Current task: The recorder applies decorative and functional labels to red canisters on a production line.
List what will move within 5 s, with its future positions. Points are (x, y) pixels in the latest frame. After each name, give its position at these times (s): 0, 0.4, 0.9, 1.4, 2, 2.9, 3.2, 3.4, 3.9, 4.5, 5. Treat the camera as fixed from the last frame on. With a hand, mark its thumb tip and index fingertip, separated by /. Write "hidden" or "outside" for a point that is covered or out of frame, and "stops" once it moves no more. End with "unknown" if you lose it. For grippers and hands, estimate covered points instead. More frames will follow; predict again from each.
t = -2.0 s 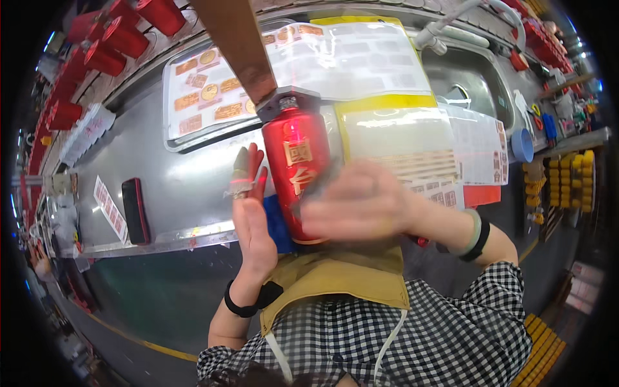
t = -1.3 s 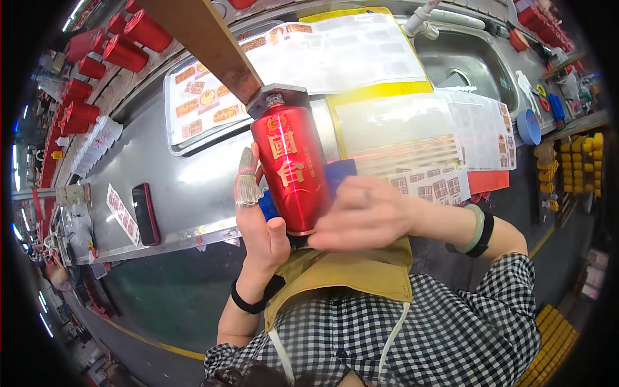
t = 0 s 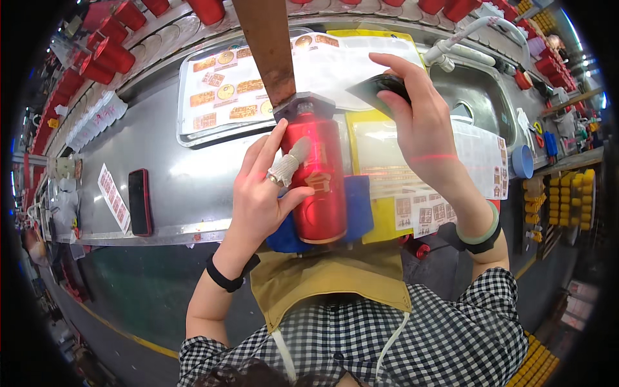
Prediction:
black scraper card: (377, 92) (365, 128) (350, 170) (337, 206) (402, 126) hidden hidden hidden hidden (472, 88) (427, 153)
gold label strip with round medallion: (305, 43) (305, 43) (305, 43) (305, 43) (305, 43) (306, 37) (306, 36) (352, 35) (456, 101) (453, 133) (349, 212)
left hand: (316, 192)/(302, 150) (289, 142)/(295, 120) (226, 177)/(265, 146) (238, 187)/(273, 144) (311, 246)/(318, 185) (239, 220)/(245, 169) (250, 225)/(258, 171) (251, 222)/(264, 172) (244, 218)/(245, 163) (403, 104)/(412, 77) (292, 186)/(298, 145)
right hand: (384, 91)/(376, 63) (340, 115)/(328, 98) (325, 162)/(314, 159) (352, 216)/(343, 216) (377, 125)/(397, 129) (323, 40)/(328, 38) (322, 30)/(325, 26) (375, 34)/(378, 33) (460, 110)/(467, 110) (441, 92)/(445, 95) (379, 157)/(373, 153)

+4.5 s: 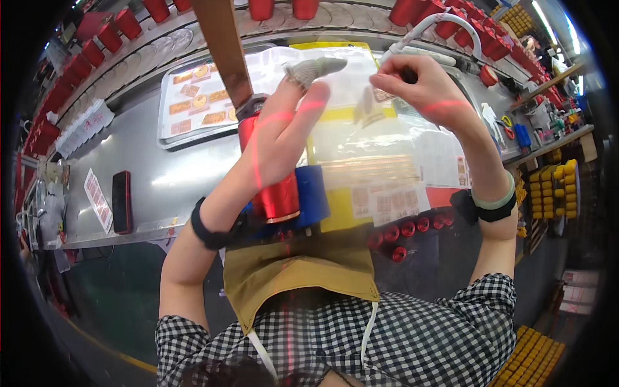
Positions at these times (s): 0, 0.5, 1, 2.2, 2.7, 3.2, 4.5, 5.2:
black scraper card: (408, 74) (355, 128) (330, 183) (326, 186) (325, 185) (326, 185) (327, 186) hidden
gold label strip with round medallion: (371, 104) (278, 159) (275, 195) (277, 195) (277, 195) (278, 197) (281, 198) (274, 195)
left hand: (322, 85)/(339, 68) (243, 167)/(247, 133) (247, 194)/(243, 162) (253, 197)/(242, 167) (252, 196)/(241, 167) (252, 197)/(242, 168) (253, 197)/(242, 170) (240, 184)/(236, 160)
right hand: (376, 82)/(386, 86) (310, 134)/(310, 135) (302, 184)/(307, 185) (301, 183)/(303, 188) (300, 182)/(301, 186) (301, 185)/(305, 188) (299, 184)/(304, 187) (281, 188)/(264, 171)

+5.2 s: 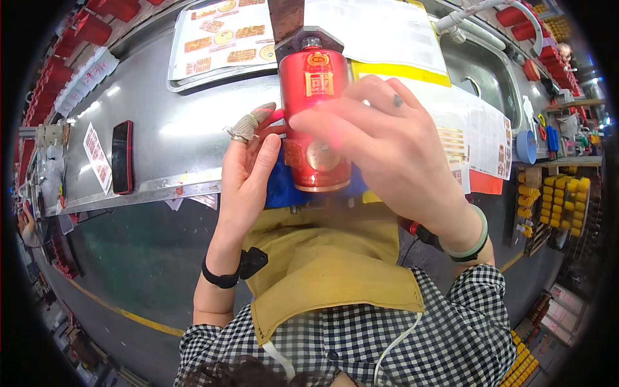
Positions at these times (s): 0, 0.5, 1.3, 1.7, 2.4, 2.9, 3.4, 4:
black scraper card: hidden hidden (391, 172) (373, 170) stops
left hand: (274, 136)/(270, 106) (272, 158)/(269, 114) (299, 155)/(282, 108) (305, 167)/(283, 108) (303, 183)/(281, 115) (304, 187)/(281, 117) (303, 185)/(273, 127) (302, 182)/(295, 155)
right hand: (337, 148)/(318, 124) (349, 244)/(338, 238) (358, 165)/(369, 159) (338, 168)/(356, 161) stops

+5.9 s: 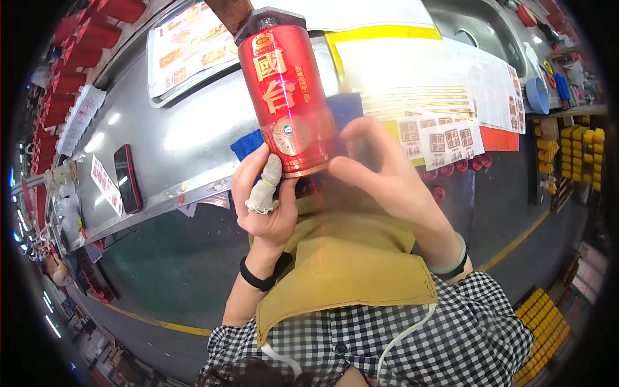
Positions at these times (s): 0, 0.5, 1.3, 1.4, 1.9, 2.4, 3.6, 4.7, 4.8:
black scraper card: (362, 152) (363, 156) (375, 153) (374, 132) (332, 167) (398, 128) (350, 116) (363, 115) (363, 121)
left hand: (285, 172)/(267, 153) (280, 141)/(249, 95) (323, 155)/(256, 82) (329, 170)/(267, 95) (300, 175)/(275, 149) (313, 164)/(319, 157) (304, 169)/(257, 123) (278, 142)/(249, 83) (280, 141)/(248, 83)
right hand: (327, 164)/(338, 153) (336, 155)/(350, 143) (362, 146)/(364, 134) (373, 138)/(372, 119) (334, 208)/(319, 199) (401, 127)/(410, 107) (311, 120)/(332, 109) (335, 115)/(342, 112) (348, 111)/(352, 110)

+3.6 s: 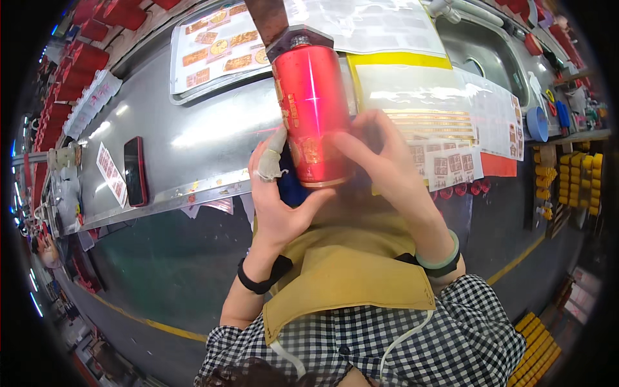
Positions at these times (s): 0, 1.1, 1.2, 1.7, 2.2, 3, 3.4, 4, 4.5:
black scraper card: (368, 136) (380, 136) (379, 142) (389, 149) (382, 160) (381, 152) stops
gold label strip with round medallion: (302, 152) (314, 151) (315, 151) (317, 151) (316, 149) (322, 150) stops
left hand: (320, 181)/(281, 133) (302, 153)/(276, 94) (304, 153)/(276, 94) (302, 152)/(275, 96) (301, 151)/(273, 92) (308, 152)/(283, 94) (310, 157)/(283, 92) stops
right hand: (334, 136)/(351, 128) (355, 134)/(360, 132) (367, 131)/(370, 130) (372, 147)/(377, 140) (365, 152)/(369, 147) (349, 148)/(368, 140) (355, 145)/(375, 139) unknown

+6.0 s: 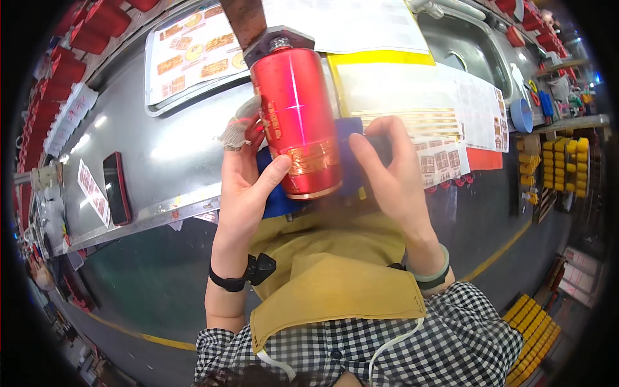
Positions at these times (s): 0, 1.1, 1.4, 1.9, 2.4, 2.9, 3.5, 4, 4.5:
black scraper card: (379, 147) (350, 152) (384, 143) (364, 141) (380, 152) (362, 160) (348, 156) (353, 157) (357, 155)
gold label strip with round medallion: (304, 159) (296, 161) (304, 159) (288, 160) stops
left hand: (287, 157)/(255, 103) (291, 155)/(253, 104) (326, 201)/(291, 146) (327, 186)/(259, 125) (308, 189)/(302, 176) (310, 187)/(300, 177) (313, 186)/(299, 175) (314, 187)/(299, 175) (307, 181)/(309, 180)
right hand: (351, 140)/(369, 135) (336, 145)/(340, 128) (384, 130)/(386, 119) (371, 130)/(373, 118) (378, 140)/(376, 128) (329, 173)/(343, 148) (318, 175)/(336, 145) (320, 176)/(338, 146) (329, 167)/(334, 146)

